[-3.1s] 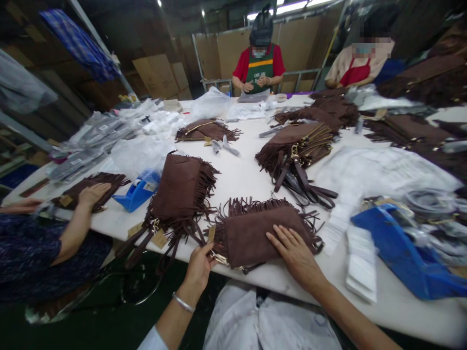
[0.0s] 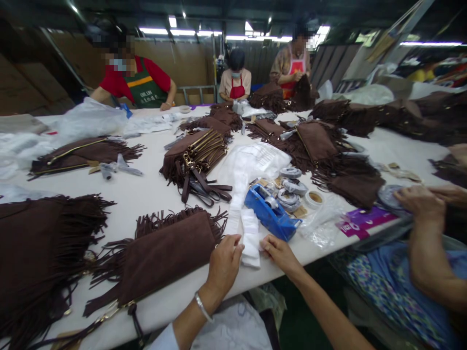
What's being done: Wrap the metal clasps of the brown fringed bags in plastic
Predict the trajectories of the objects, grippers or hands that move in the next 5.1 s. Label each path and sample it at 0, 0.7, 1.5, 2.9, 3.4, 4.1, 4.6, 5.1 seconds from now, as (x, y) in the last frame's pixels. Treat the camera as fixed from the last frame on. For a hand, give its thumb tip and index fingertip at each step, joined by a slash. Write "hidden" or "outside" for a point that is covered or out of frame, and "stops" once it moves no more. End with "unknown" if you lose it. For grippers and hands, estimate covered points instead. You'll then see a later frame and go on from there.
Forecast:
brown fringed bag: (166, 253) (166, 253) (166, 253) (166, 253) (166, 253) (168, 252) (157, 257) (160, 254)
small clear plastic sleeve: hidden (257, 277) (183, 321) outside outside outside outside outside
left hand: (240, 245)/(243, 240) (245, 251)/(251, 236) (182, 311)/(181, 329) outside outside outside outside outside
right hand: (262, 240)/(266, 251) (260, 285)/(265, 290) (189, 294)/(203, 301) outside outside (127, 328)/(138, 316) (96, 346)/(118, 336) (98, 345)/(119, 338)

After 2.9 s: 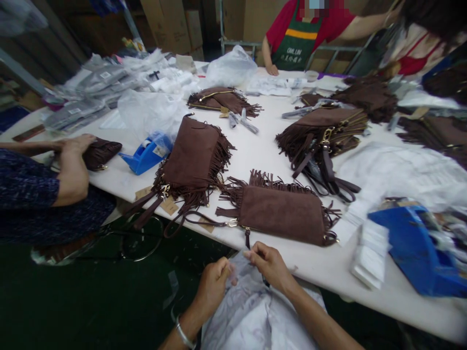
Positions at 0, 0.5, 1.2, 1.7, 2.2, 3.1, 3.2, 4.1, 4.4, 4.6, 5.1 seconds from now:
small clear plastic sleeve: (239, 264) (235, 266) (230, 265) (233, 260) (235, 256) (242, 257) (243, 253) (243, 245) (244, 242) (244, 240) (247, 238)
left hand: (233, 262)/(234, 279) (230, 267)/(234, 281) (230, 267)/(227, 275) (227, 267)/(228, 274) (233, 262)/(232, 267) (240, 252)/(245, 254) (241, 250)/(246, 252) (240, 238)/(242, 242) (241, 234)/(244, 237) (242, 230)/(243, 231) (251, 225)/(248, 227)
right hand: (248, 252)/(255, 261) (241, 265)/(245, 270) (251, 244)/(253, 241) (242, 242)/(248, 245) (240, 241)/(247, 246) (249, 241)/(248, 248) (250, 234)/(251, 244) (246, 240)/(250, 248) (249, 236)/(251, 243) (250, 233)/(251, 241) (252, 233)/(254, 242)

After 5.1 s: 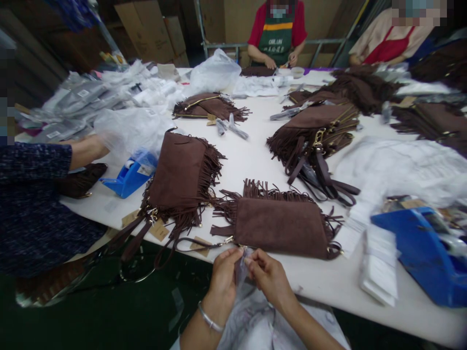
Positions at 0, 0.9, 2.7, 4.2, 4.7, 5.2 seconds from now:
right hand: (249, 258)/(252, 268) (252, 248)/(249, 255) (338, 277)/(325, 274) outside outside (261, 257)/(248, 254)

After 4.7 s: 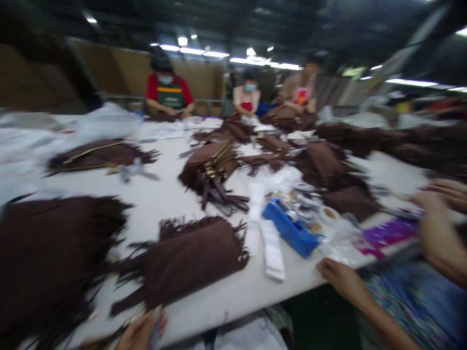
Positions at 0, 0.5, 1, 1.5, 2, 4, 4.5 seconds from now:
brown fringed bag: (190, 261) (192, 256) (188, 258) (187, 257) (188, 255) (198, 255) (198, 255)
small clear plastic sleeve: (156, 329) (154, 327) (150, 331) (150, 329) (152, 332) (162, 344) (169, 344)
left hand: (157, 296)/(156, 295) (153, 312)/(155, 312) (149, 315)/(153, 307) (149, 310)/(154, 309) (147, 312)/(153, 314) (160, 314)/(153, 322) (161, 320)/(155, 319)
right hand: (316, 265)/(321, 273) (169, 305)/(153, 313) (158, 307)/(146, 316) (160, 307)/(148, 309) (165, 302)/(154, 299) (162, 323)/(164, 321) (161, 323)/(169, 319)

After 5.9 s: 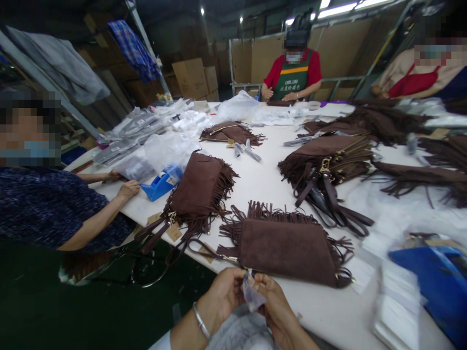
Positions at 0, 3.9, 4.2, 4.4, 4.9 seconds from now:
brown fringed bag: (285, 249) (192, 195) stops
stack of brown fringed bags: (200, 186) (258, 239) (276, 237) (274, 239) (272, 228)
small clear plastic sleeve: (252, 293) (197, 214) stops
left hand: (248, 276)/(250, 276) (256, 246)/(253, 221) (263, 235)/(259, 220) (235, 217)/(241, 217) (245, 237)/(247, 234)
right hand: (250, 278)/(255, 283) (252, 196)/(252, 177) (286, 243)/(305, 233) (286, 238)/(300, 229) (284, 229)/(295, 225)

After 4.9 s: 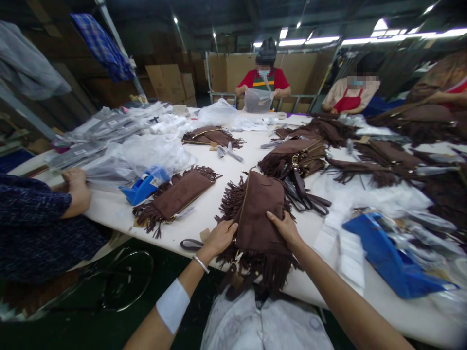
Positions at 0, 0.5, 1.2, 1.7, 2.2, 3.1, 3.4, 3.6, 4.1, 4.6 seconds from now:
stack of brown fringed bags: (259, 215) (257, 208) (246, 201) (252, 200) stops
left hand: (237, 224)/(238, 223) (240, 220)/(239, 220) (248, 226)/(243, 225) (256, 221)/(250, 228) (251, 214)/(247, 219) (218, 178)/(219, 180) (224, 175)/(227, 182) (220, 189)/(221, 192) (220, 213)/(214, 206) (275, 227)/(275, 230)
right hand: (269, 213)/(277, 211) (267, 204)/(271, 200) (257, 195)/(256, 189) (273, 249)/(271, 248) (273, 217)/(271, 220) (267, 219)/(275, 225) (270, 218)/(278, 221) (275, 214)/(281, 213) (287, 226)/(291, 226) (294, 231)/(288, 239)

